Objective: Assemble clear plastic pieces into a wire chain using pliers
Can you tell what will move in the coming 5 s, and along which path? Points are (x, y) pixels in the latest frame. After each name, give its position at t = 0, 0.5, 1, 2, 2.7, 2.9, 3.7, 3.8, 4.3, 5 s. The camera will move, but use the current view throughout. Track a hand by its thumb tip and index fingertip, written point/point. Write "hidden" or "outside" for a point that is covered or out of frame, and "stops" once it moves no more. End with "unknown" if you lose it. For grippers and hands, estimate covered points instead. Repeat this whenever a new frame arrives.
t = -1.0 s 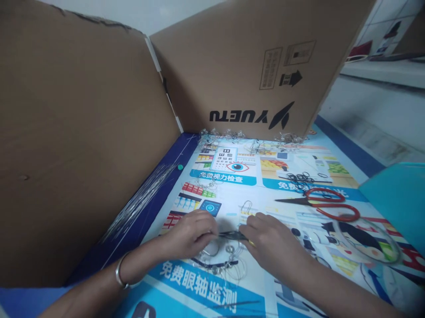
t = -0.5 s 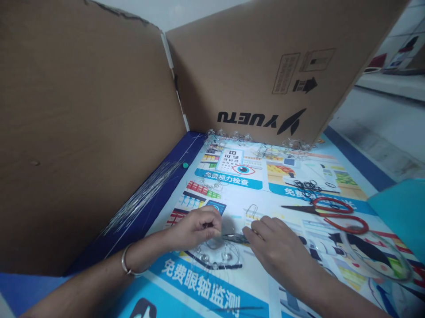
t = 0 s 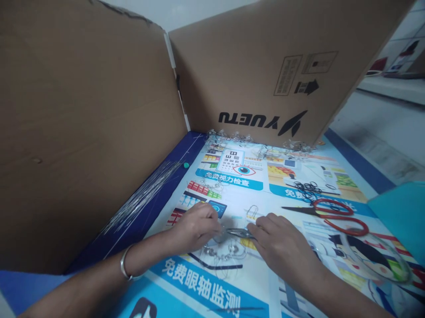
yellow-handled needle-nose pliers: (246, 233) (253, 234) (249, 232) (244, 241) (247, 237) (246, 237) (258, 246) (252, 249) (250, 237) (251, 239)
left hand: (218, 229)/(221, 236) (218, 236)/(221, 239) (218, 244)/(225, 245) (221, 251)/(224, 251) (221, 251)/(225, 251) (222, 247)/(226, 249) (220, 231)/(222, 236) (219, 228)/(222, 233) (230, 223)/(232, 227) (227, 223)/(227, 227)
right hand: (260, 235)/(252, 236) (264, 231)/(261, 236) (262, 231)/(257, 234) (259, 241)/(253, 244) (260, 241)/(254, 239) (258, 241)/(254, 240) (270, 244)/(260, 240) (266, 246)/(256, 241) (265, 241)/(256, 233) (266, 242)/(258, 239)

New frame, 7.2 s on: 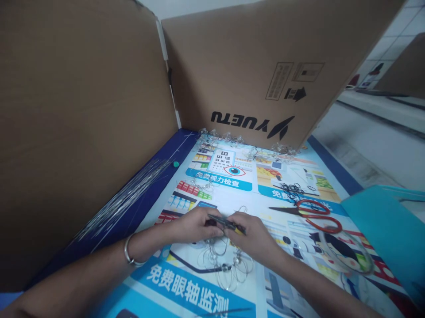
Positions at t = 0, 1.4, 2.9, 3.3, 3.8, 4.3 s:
yellow-handled needle-nose pliers: (230, 225) (230, 240) (227, 257) (225, 260) (222, 261) (223, 268)
wire chain with clear plastic pieces: (222, 257) (219, 258) (214, 255) stops
left hand: (222, 233)/(225, 231) (212, 228)/(214, 232) (217, 232)/(216, 235) stops
right hand: (228, 230)/(225, 233) (232, 239)/(223, 239) (235, 249)/(224, 248) (229, 247)/(224, 248) (226, 246)/(227, 252) (227, 258)/(228, 258)

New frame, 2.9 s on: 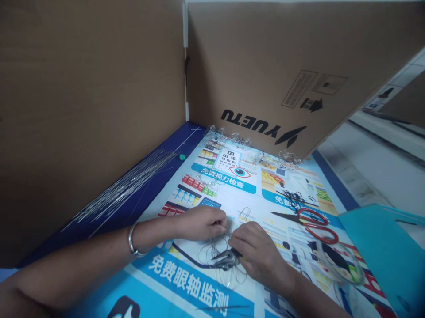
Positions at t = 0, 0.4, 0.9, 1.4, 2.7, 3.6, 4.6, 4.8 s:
yellow-handled needle-nose pliers: (231, 255) (229, 258) (226, 259) (227, 266) (226, 269) (267, 214) (253, 208) (252, 211)
wire chain with clear plastic pieces: (218, 252) (218, 249) (217, 248) (217, 249) (216, 253) (227, 257) stops
left hand: (223, 230)/(222, 233) (223, 230)/(223, 232) (222, 229)/(222, 233) (223, 228)/(225, 232) (225, 233)/(221, 238) (224, 234)/(223, 240) (229, 236)/(225, 239) (230, 236)/(224, 239)
right hand: (239, 248)/(228, 246) (234, 246)/(228, 247) (231, 245)/(231, 250) (232, 257)/(232, 257) (232, 258)/(228, 257) (260, 214)/(259, 219) (249, 211)/(245, 206) (250, 213)/(249, 211)

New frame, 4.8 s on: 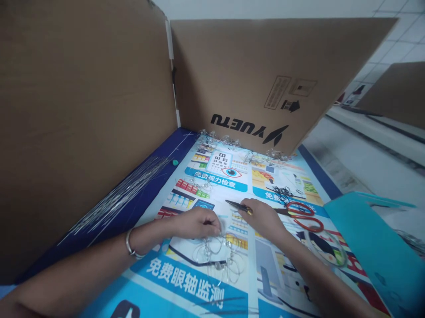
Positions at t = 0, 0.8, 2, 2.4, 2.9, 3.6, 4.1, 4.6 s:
yellow-handled needle-nose pliers: (244, 208) (237, 236) (241, 227) (239, 226) (237, 228) (236, 230) stops
wire chain with clear plastic pieces: (218, 254) (221, 250) (219, 240) (221, 240) (219, 246) (221, 248) stops
left hand: (222, 233)/(217, 236) (210, 234)/(209, 238) (211, 213)/(207, 214) (218, 223)/(216, 216) (222, 222)/(221, 226) (215, 218)/(215, 226) (216, 218)/(213, 227) (216, 218)/(210, 226)
right hand: (242, 210)/(241, 209) (247, 232)/(242, 232) (250, 230)/(242, 226) (252, 228)/(243, 225) (248, 227)/(241, 225) (251, 231)/(242, 225) (248, 233)/(241, 225) (248, 233)/(241, 229)

